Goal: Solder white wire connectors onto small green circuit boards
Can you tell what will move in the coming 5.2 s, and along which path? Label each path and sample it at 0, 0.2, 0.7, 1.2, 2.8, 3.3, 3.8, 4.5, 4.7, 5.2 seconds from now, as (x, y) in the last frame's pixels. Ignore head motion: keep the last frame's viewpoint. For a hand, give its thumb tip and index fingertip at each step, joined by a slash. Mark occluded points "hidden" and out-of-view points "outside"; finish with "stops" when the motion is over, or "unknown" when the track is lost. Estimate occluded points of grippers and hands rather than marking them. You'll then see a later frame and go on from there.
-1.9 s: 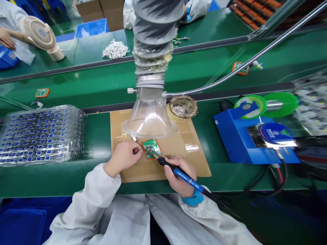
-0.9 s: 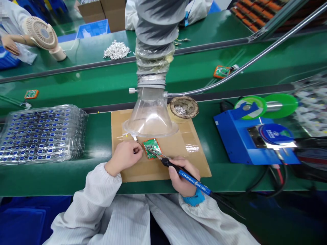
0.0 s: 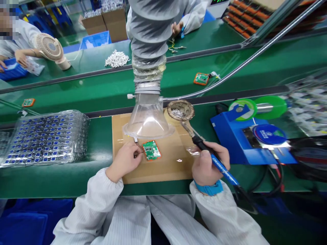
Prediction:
blue soldering iron: (211, 156) (196, 173) (175, 178) (173, 180) (193, 166) (192, 166) (192, 165) (179, 164) (158, 163) (159, 164)
green circuit board with orange rim: (151, 150) (151, 150) (151, 150) (151, 150) (108, 97) (87, 96) stops
green circuit board with orange rim: (201, 79) (201, 79) (201, 79) (201, 79) (201, 79) hidden hidden (142, 155) (142, 154) (145, 154)
left hand: (141, 154)/(141, 157) (140, 151)/(140, 156) (140, 152)/(139, 157) (140, 152)/(140, 157) (102, 95)/(100, 96) unknown
right hand: (204, 150)/(204, 145) (184, 164)/(182, 162) (164, 169)/(163, 167) (163, 172)/(163, 169) (182, 158)/(180, 158) (179, 158)/(178, 157) (181, 158)/(179, 158) (166, 156)/(167, 149) (149, 161)/(150, 150) (150, 162)/(151, 151)

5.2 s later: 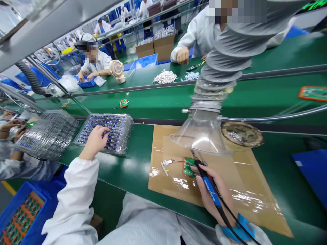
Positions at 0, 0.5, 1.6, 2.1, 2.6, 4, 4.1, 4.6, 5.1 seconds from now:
blue soldering iron: (207, 182) (206, 182) (222, 187) (219, 184) (222, 185) (240, 201) (240, 200) (242, 201) (239, 201)
green circuit board with orange rim: (190, 167) (192, 166) (199, 165) (197, 161) (199, 161) (199, 164) stops
left hand: (107, 134)/(110, 130) (114, 121)/(113, 121) (194, 165)/(188, 165) (193, 173)/(193, 176) (193, 171)/(193, 174) (185, 161)/(184, 167) stops
right hand: (196, 177)/(197, 165) (196, 176)/(198, 165) (208, 175)/(212, 165) (199, 172)/(205, 166) (201, 172)/(207, 166) (217, 185)/(218, 182) (219, 184)/(219, 182) stops

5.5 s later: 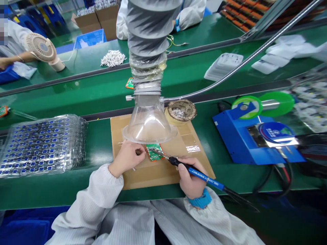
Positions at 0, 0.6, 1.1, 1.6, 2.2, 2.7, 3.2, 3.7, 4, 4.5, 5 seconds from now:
blue soldering iron: (192, 170) (206, 144) (204, 166) (202, 166) (197, 167) (162, 171) (165, 169) (170, 167) (171, 169) (171, 169) (186, 171)
green circuit board with orange rim: (154, 152) (156, 154) (98, 102) (24, 118) stops
green circuit board with orange rim: (130, 84) (130, 84) (130, 84) (115, 88) (131, 164) (142, 169) (148, 169) (149, 163) (148, 162) (149, 160) (153, 161)
small blue component: hidden hidden hidden hidden hidden hidden hidden (133, 152) (147, 160) hidden hidden
left hand: (142, 153)/(144, 158) (140, 154)/(137, 157) (97, 106)/(94, 102) (119, 100)/(119, 99) (128, 157)/(125, 159) (50, 143)/(54, 139) (49, 137)/(50, 137) (133, 154)/(130, 156) (149, 162)/(147, 160) (150, 164)/(150, 166) (140, 155)/(140, 160)
right hand: (178, 164)/(177, 162) (197, 138)/(200, 131) (190, 159)/(190, 155) (189, 159)/(189, 154) (182, 162)/(186, 156) (153, 169)/(150, 157) (157, 168)/(156, 154) (162, 163)/(162, 151) (154, 166)/(159, 154) (153, 163)/(157, 154) (169, 161)/(172, 154)

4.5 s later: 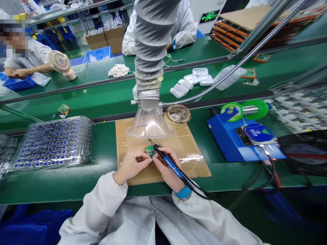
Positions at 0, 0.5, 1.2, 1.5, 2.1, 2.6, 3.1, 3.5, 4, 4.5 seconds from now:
blue soldering iron: (170, 163) (184, 165) (183, 172) (182, 173) (183, 174) (184, 174) (186, 173) (199, 167) (208, 150) (206, 151)
green circuit board with orange rim: (151, 150) (154, 152) (154, 150) (154, 149) (154, 150) (154, 150) (154, 150) (154, 151) (116, 121) (75, 103)
left hand: (151, 159)/(152, 162) (143, 153)/(143, 158) (144, 155)/(144, 159) (144, 155)/(144, 159) (144, 155)/(144, 159) (143, 156)/(144, 159) (143, 155)/(144, 159) (142, 157)/(143, 159) (109, 120)/(105, 121) (119, 140)/(122, 141)
right hand: (155, 158)/(158, 151) (169, 157)/(171, 151) (168, 166)/(167, 163) (167, 166)/(167, 164) (168, 166)/(167, 165) (168, 167)/(167, 165) (171, 166)/(170, 164) (188, 160)/(186, 159) (195, 142)/(198, 137) (194, 145)/(199, 138)

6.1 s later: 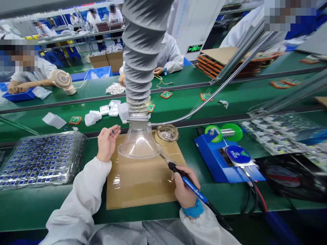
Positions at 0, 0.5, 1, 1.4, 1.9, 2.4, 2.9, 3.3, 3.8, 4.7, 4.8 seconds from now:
blue soldering iron: (185, 180) (189, 180) (191, 181) (185, 180) (149, 177) (149, 186) (149, 190) (150, 190) (149, 188) (167, 191) (163, 193)
green circuit board with orange rim: (151, 108) (151, 108) (133, 125) (129, 162) (136, 169) (128, 183) (127, 183) (129, 182) (130, 178) (132, 174) (132, 174)
right hand: (175, 173)/(175, 169) (178, 171)/(178, 168) (179, 172)/(180, 168) (172, 172)/(173, 168) (144, 173)/(140, 163) (137, 184)/(139, 172) (134, 186)/(138, 174) (136, 185)/(138, 176) (135, 183)/(137, 175) (154, 186)/(153, 184) (151, 187)/(150, 185)

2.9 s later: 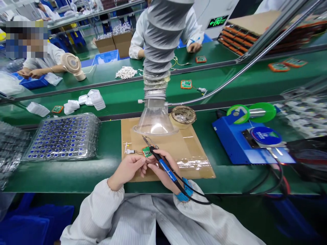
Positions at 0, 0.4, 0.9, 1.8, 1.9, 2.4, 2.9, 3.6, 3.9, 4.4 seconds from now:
blue soldering iron: (164, 165) (166, 166) (164, 164) (182, 168) (179, 169) (175, 170) (175, 170) (176, 170) (182, 169) (186, 168)
left hand: (149, 158)/(146, 169) (152, 164)/(145, 174) (149, 162)/(148, 166) (140, 155)/(140, 160) stops
right hand: (149, 163)/(153, 152) (151, 161)/(153, 154) (150, 160)/(151, 153) (169, 164)/(167, 162) (165, 164)/(164, 163) (163, 164)/(162, 162) (163, 164)/(162, 163) (163, 165)/(163, 163) (168, 163)/(168, 162) (174, 161)/(173, 160)

